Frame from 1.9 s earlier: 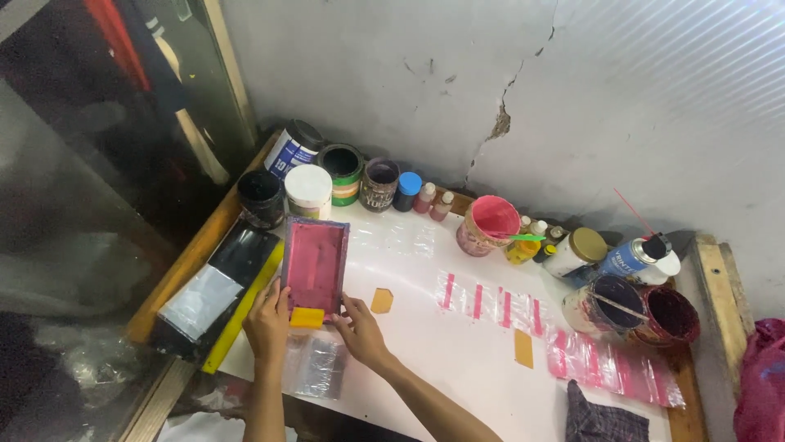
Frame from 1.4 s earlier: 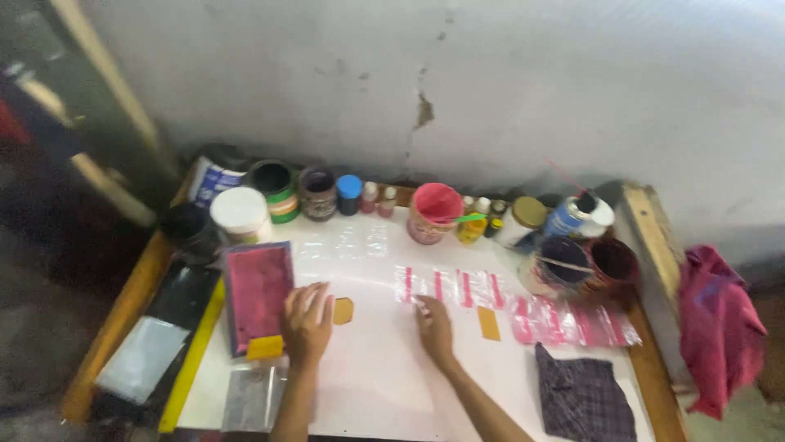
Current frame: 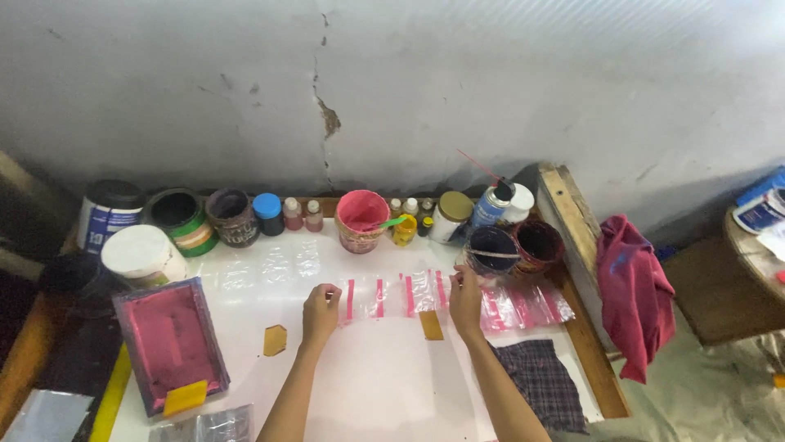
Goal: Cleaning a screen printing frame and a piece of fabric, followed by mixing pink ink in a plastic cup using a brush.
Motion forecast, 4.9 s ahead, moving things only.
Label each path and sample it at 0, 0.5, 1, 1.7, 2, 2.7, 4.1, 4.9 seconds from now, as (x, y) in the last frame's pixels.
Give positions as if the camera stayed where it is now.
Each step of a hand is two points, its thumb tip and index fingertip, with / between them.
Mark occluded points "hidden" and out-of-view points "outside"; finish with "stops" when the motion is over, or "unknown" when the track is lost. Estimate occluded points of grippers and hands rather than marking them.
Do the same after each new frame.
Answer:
clear plastic strip with pink stripes: (395, 296) (471, 312) (503, 307) stops
dark plaid cloth: (540, 383) (540, 383) (540, 383) (540, 383) (540, 383) (540, 383) (377, 404) (377, 397)
left hand: (338, 291)/(335, 292) (414, 307)/(407, 302) (455, 303)/(448, 299) (454, 307)/(449, 304) (452, 308)/(450, 305) (441, 312)/(437, 305) (362, 361)/(353, 343) (364, 360)/(360, 348)
right hand: (454, 279)/(456, 268) (533, 300)/(540, 288) (566, 292)/(560, 283) (562, 294)/(561, 281) (567, 297)/(560, 286) (556, 325)/(556, 315) (364, 361)/(361, 350) (373, 345)/(368, 354)

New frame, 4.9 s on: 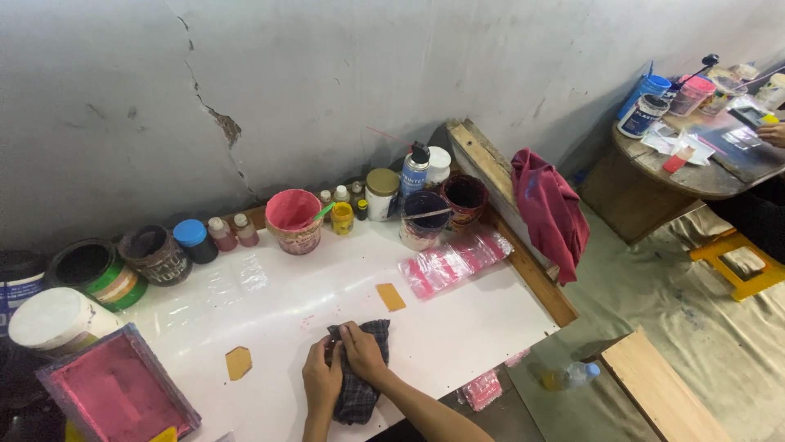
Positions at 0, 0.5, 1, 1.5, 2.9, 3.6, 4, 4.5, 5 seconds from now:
dark plaid cloth: (358, 371) (360, 368) (377, 357) (359, 331) (330, 366) (324, 382) (339, 349) (314, 351) (309, 371)
left hand: (340, 346)/(333, 337) (331, 345)/(334, 351) (311, 345)/(311, 338) (306, 346)/(307, 341) (312, 368)/(322, 369) (295, 382)/(285, 373) (324, 366)/(321, 355) (300, 382)/(307, 371) (294, 376)/(291, 369)
right hand: (342, 328)/(340, 338) (338, 328)/(338, 341) (352, 337)/(362, 306) (337, 314)/(353, 285) (306, 368)/(301, 331) (308, 385)/(286, 360) (316, 323)/(321, 291) (291, 327)/(290, 297) (279, 361)/(276, 326)

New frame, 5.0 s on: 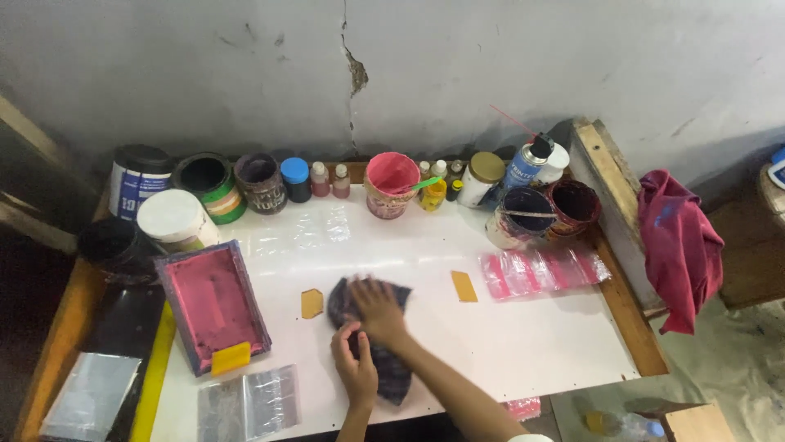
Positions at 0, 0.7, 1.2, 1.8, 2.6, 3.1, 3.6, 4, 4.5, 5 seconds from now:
dark plaid cloth: (372, 334) (402, 302) (441, 371) (408, 338) (398, 309) (388, 273) (418, 257) (433, 249) (422, 259) (435, 284)
right hand: (344, 315)/(348, 281) (403, 269)/(417, 244) (468, 324)/(461, 335) (388, 326)/(391, 299) (357, 301)/(363, 274) (358, 267)/(365, 246) (385, 244)/(399, 233) (408, 237)/(413, 220) (396, 237)/(416, 227) (430, 261)/(449, 260)

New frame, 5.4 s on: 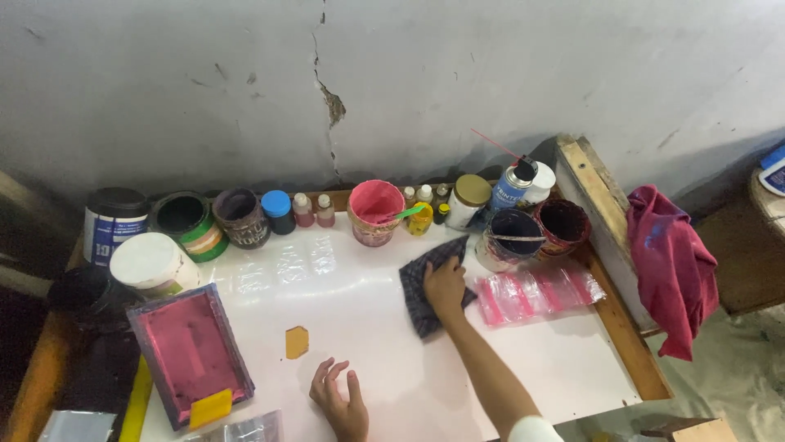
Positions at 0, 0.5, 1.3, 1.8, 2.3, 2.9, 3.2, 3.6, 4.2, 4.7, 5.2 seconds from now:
dark plaid cloth: (434, 287) (434, 348) (401, 307) (393, 311) (360, 297) (335, 314) (399, 303) (410, 397) (414, 384) (409, 392) (397, 396)
left hand: (349, 373)/(347, 366) (351, 371)/(349, 365) (348, 375)/(346, 367) (339, 380)/(337, 372) (340, 381)/(338, 373) (340, 379)/(338, 371) (343, 376)/(341, 368) (355, 374)/(351, 365) (368, 369)/(362, 366) (367, 381)/(354, 354) (373, 407)/(374, 366)
right hand: (429, 263)/(457, 257) (422, 325)/(449, 304) (387, 287)/(402, 266) (378, 298)/(380, 276) (339, 302)/(325, 280) (312, 327)/(296, 315) (370, 295)/(376, 272) (374, 404)/(369, 369) (375, 380)/(373, 354) (363, 380)/(354, 377) (364, 370)/(360, 390)

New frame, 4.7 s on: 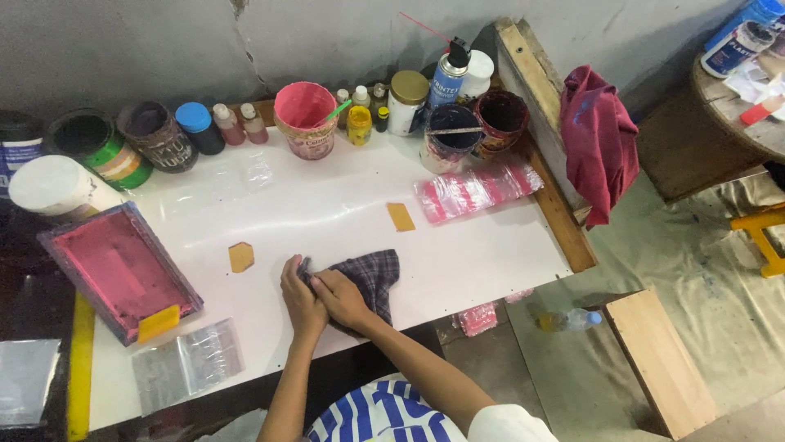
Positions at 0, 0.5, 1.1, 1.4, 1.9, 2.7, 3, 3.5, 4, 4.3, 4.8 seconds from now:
dark plaid cloth: (357, 285) (346, 290) stops
left hand: (315, 280)/(298, 256) (322, 299)/(318, 263) (301, 290)/(301, 266) (300, 281)/(294, 266) stops
right hand: (310, 278)/(304, 279) (313, 272)/(313, 292) (305, 275)/(305, 291) (302, 277)/(304, 291) (299, 285)/(302, 296) stops

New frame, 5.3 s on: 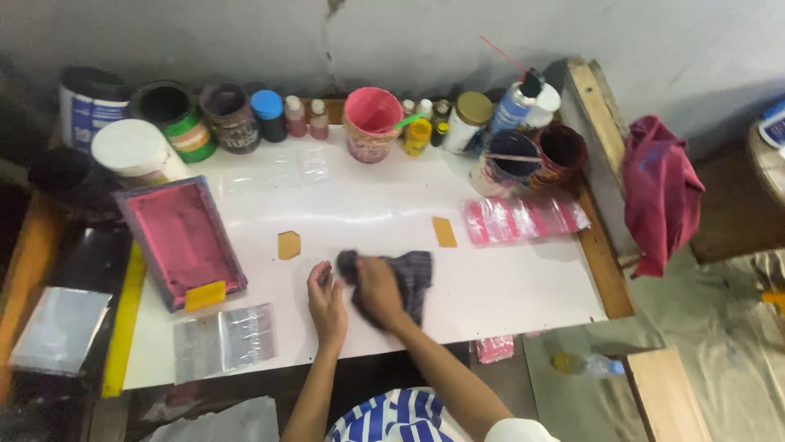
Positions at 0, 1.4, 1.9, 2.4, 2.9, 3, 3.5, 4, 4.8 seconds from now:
dark plaid cloth: (391, 286) (360, 248) (416, 205) (415, 219) (363, 262) (372, 283) (391, 290) (380, 295) (385, 287)
left hand: (340, 281)/(325, 264) (331, 281)/(325, 269) (332, 282)/(328, 270) (332, 282)/(329, 269) (325, 282)/(328, 271) (326, 283)/(337, 277) (338, 283)/(344, 279) (352, 281)/(342, 256) (338, 273)/(340, 259)
right hand: (360, 266)/(360, 263) (319, 245)/(326, 211) (398, 177)/(420, 171) (377, 197)/(411, 179) (317, 247)/(341, 217) (328, 277)/(341, 243) (357, 255)/(357, 241) (340, 254)/(343, 282) (339, 257)/(352, 264)

